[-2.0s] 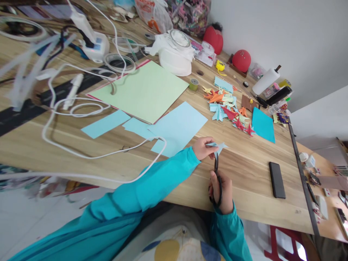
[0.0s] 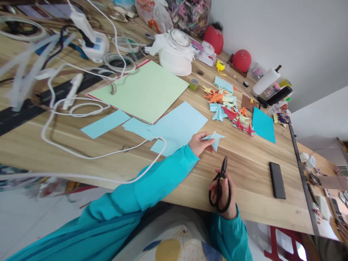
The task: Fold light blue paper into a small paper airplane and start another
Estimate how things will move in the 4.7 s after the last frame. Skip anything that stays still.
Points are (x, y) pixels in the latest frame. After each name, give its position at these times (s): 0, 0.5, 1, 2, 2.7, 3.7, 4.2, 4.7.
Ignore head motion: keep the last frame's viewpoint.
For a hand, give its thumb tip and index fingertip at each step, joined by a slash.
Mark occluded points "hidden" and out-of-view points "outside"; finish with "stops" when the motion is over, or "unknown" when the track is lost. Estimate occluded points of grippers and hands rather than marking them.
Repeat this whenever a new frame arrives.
light blue folded paper airplane: (215, 138) (218, 142) (216, 140) (216, 147) (222, 148) (219, 146) (219, 152) (218, 144)
black scissors: (222, 184) (224, 182) (235, 171) (250, 156) stops
left hand: (218, 141)/(212, 141) (219, 144)/(214, 144) (219, 143)/(214, 143) (217, 150)/(215, 150) (215, 152)/(222, 147) (219, 147)/(214, 149) (222, 150)/(216, 147) (219, 144)/(211, 143)
right hand: (224, 179)/(217, 172) (228, 180)/(224, 170) unknown

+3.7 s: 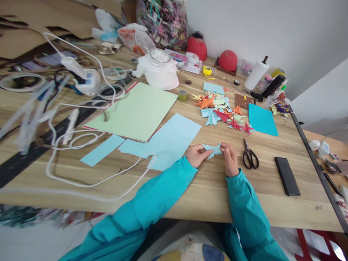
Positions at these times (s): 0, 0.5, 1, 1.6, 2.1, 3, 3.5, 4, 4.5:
left hand: (214, 152)/(211, 155) (217, 154)/(212, 152) (213, 149)/(207, 149) (216, 158)/(216, 152) (216, 158)/(219, 155) (216, 151)/(213, 152) stops
right hand: (224, 149)/(218, 147) (216, 153)/(215, 154) (216, 154)/(208, 146) (218, 150)/(216, 145) (218, 150)/(216, 146) (218, 153)/(216, 148) (217, 154)/(217, 148) stops

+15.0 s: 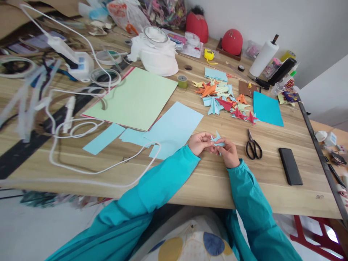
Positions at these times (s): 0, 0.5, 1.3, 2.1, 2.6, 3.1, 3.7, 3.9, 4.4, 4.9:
right hand: (216, 146)/(217, 144) (217, 147)/(216, 143) (217, 146)/(217, 139) (216, 147)/(214, 138) (223, 140)/(222, 134) (220, 141)/(223, 135) (221, 143)/(222, 142) (222, 142)/(222, 141) (220, 143)/(215, 141) (218, 143)/(217, 138)

